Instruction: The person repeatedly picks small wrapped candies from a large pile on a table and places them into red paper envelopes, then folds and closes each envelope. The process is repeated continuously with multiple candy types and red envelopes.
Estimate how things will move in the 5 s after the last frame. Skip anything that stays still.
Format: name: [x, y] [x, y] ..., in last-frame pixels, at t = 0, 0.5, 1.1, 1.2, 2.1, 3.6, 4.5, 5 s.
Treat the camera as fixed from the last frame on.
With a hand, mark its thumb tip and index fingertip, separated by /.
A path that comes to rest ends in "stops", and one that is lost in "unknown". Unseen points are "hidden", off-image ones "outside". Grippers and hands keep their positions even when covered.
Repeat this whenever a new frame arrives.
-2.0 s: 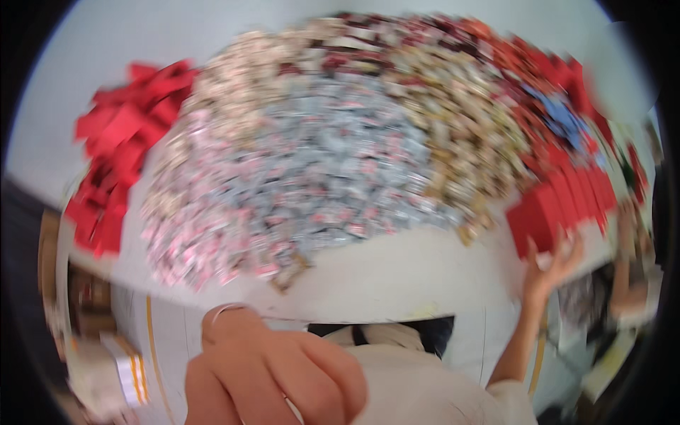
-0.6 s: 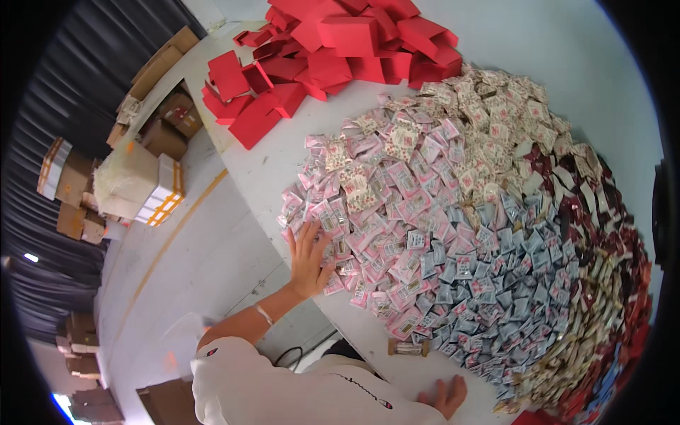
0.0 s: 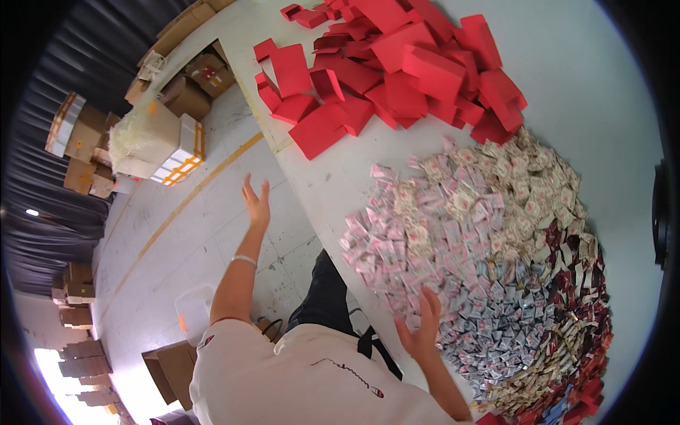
red paper gift box: hidden hidden hidden hidden hidden hidden [457, 21] [370, 99]
open red paper box: hidden [349, 100] [512, 206] [528, 230] [516, 241] stops
bunch of empty red boxes: [308, 117] [305, 124] [384, 178] [383, 172] [374, 181] stops
empty red paper box: hidden [262, 50] [262, 50] [262, 50] [262, 50] [298, 49] hidden hidden
empty red paper box: [291, 12] [291, 12] [291, 12] [291, 12] [291, 12] [256, 31] hidden hidden
left hand: [266, 183]/[250, 174] [273, 93]/[270, 92] [375, 141]/[379, 132] [383, 133]/[388, 125] [299, 89]/[294, 80] [257, 27]/[262, 28] [431, 26]/[444, 37] [350, 113]/[368, 117]
right hand: [400, 318]/[423, 294] [341, 106]/[358, 99] [508, 239]/[520, 235] [513, 263]/[534, 263] [298, 154]/[304, 140] [282, 51]/[295, 60] [401, 77]/[433, 107] [236, 312]/[237, 310]

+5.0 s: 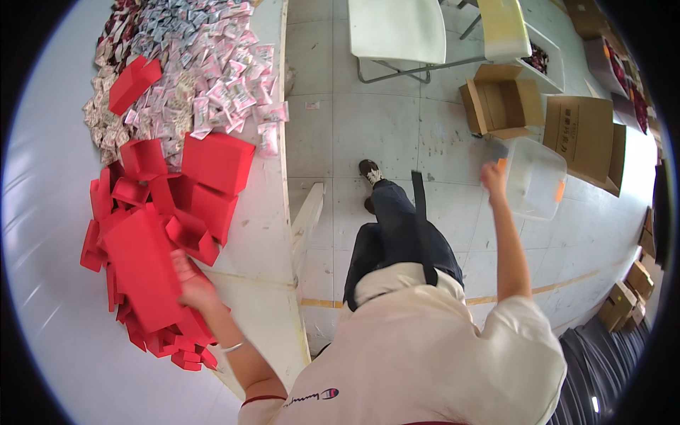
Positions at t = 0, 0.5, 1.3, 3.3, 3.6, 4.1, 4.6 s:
red paper gift box: [143, 266] [229, 254] [235, 276] outside outside outside outside
left hand: [165, 269]/[162, 254] [264, 233]/[256, 229] [285, 225]/[277, 222] outside outside outside outside
right hand: [481, 164]/[479, 166] [386, 138]/[386, 129] [325, 121]/[328, 120] unknown

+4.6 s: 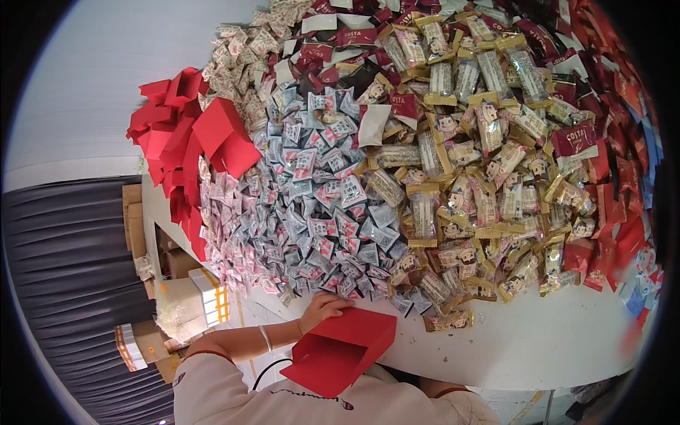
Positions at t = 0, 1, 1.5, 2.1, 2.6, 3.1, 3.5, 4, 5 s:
red paper gift box: [340, 350] [374, 343] [361, 348] [349, 339] [311, 343] [340, 353] [346, 354] [357, 357] [355, 363]
handful of gold, floral and pink candies: hidden hidden [430, 33] [282, 27] [236, 50] [237, 191] [238, 191] [243, 194] [302, 382]
left hand: [341, 321]/[340, 314] [354, 334]/[352, 303] [348, 340]/[350, 307] [338, 336]/[349, 299] [317, 344]/[307, 305] [343, 347]/[329, 317] [348, 346]/[335, 318] [354, 341]/[342, 320] [349, 342]/[335, 322]
right hand: [419, 314]/[427, 302] [435, 406]/[437, 388] [443, 40]/[436, 18] [285, 35]/[271, 21] [222, 60]/[229, 42] [245, 200]/[231, 188] [242, 191]/[229, 192] [249, 204]/[244, 194] [298, 384]/[300, 362]

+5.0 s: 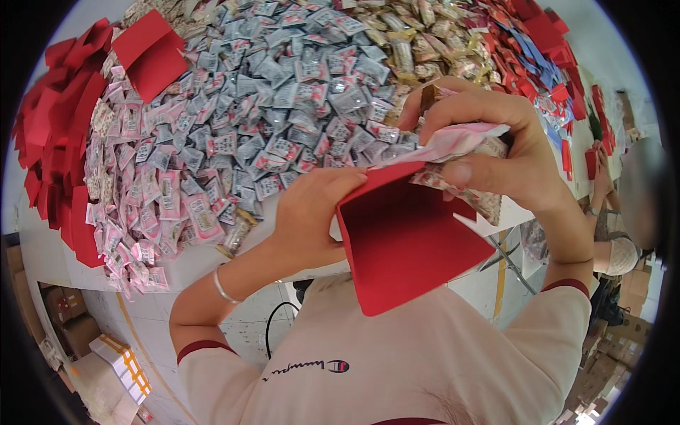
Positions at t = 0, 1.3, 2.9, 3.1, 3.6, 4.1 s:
red paper gift box: [407, 234] [396, 226] [477, 251] [447, 209] [435, 202] [428, 207]
handful of gold, floral and pink candies: [457, 159] [379, 207] [494, 240] [430, 212] [429, 199] hidden
left hand: [372, 228]/[362, 179] [368, 242]/[349, 197] [410, 276]/[390, 163] [432, 249]/[434, 183] [417, 233]/[420, 186] [416, 239]/[416, 191]
right hand: [447, 189]/[424, 143] [420, 181]/[395, 177] [521, 250]/[516, 250] [511, 89]/[509, 62] outside outside

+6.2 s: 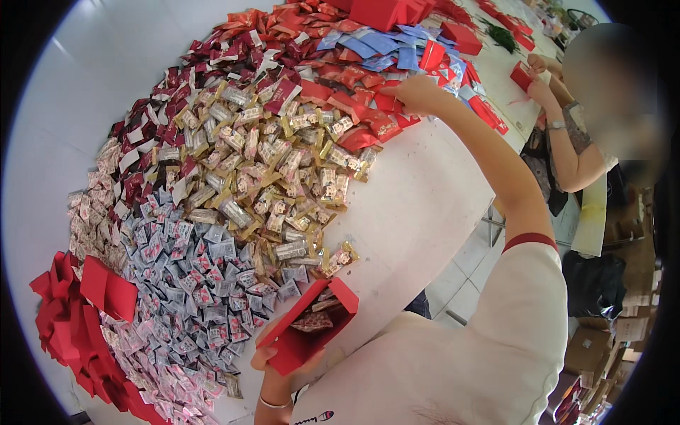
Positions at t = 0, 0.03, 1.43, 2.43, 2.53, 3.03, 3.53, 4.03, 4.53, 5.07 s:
red paper gift box: [308, 325] [309, 325] [305, 333] [297, 331] [303, 325] [321, 318] [318, 306] [319, 304] [317, 304] [331, 316]
handful of gold, floral and pink candies: [316, 317] [316, 317] [301, 348] hidden hidden hidden hidden hidden hidden hidden
handful of maroon and orange candy packets: [397, 103] [398, 102] [313, 320] [318, 317] [319, 308] hidden hidden hidden hidden hidden
red and white lollipop packet: hidden hidden [212, 305] [222, 304] [236, 295] [314, 329] [311, 323] [315, 323] [326, 311] hidden
left hand: [321, 353]/[293, 314] [321, 353]/[293, 313] [262, 339]/[261, 305] [271, 340]/[269, 305] [283, 335]/[276, 305] [326, 342]/[312, 322] [340, 333]/[295, 318] [341, 335]/[297, 317] [310, 326]/[291, 308] [334, 331]/[306, 315]
right hand: [402, 106]/[392, 97] [403, 104]/[393, 96] [353, 333]/[309, 269] [339, 347]/[321, 315] [343, 355]/[328, 318] [361, 325]/[338, 322] [347, 311]/[348, 312] [355, 308]/[352, 307] [347, 289]/[321, 255] [359, 294]/[327, 287]

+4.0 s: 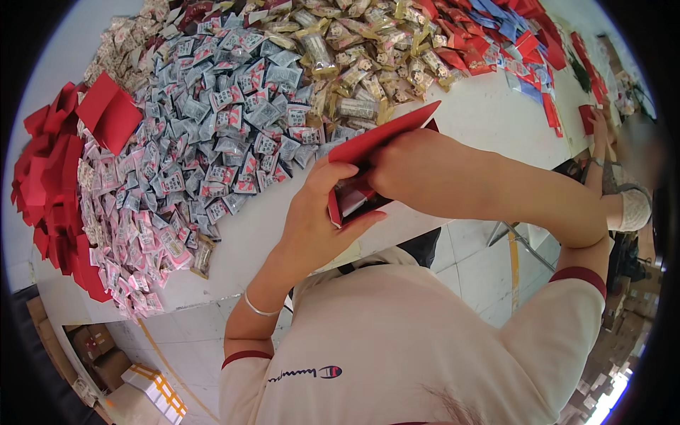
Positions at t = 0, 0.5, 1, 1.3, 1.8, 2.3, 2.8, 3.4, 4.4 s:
red paper gift box: [377, 165] [390, 157] [414, 177] [408, 177] [392, 174] [391, 171] [386, 164] [384, 164] [537, 115]
red and white lollipop packet: [354, 193] [384, 174] hidden hidden hidden hidden hidden hidden hidden
left hand: [379, 219]/[349, 168] [356, 187]/[347, 153] [387, 201]/[365, 164] [378, 200]/[367, 175] [371, 213]/[373, 203] [365, 214]/[372, 199] [355, 206]/[372, 188] [349, 202]/[367, 185] outside/[126, 408]
right hand: [410, 190]/[405, 189] [422, 154]/[399, 116] [433, 164]/[400, 144] [419, 195]/[395, 156] [402, 200]/[394, 175] [424, 194]/[431, 187] [420, 194]/[423, 168] [410, 191]/[401, 182] [552, 115]/[567, 99]

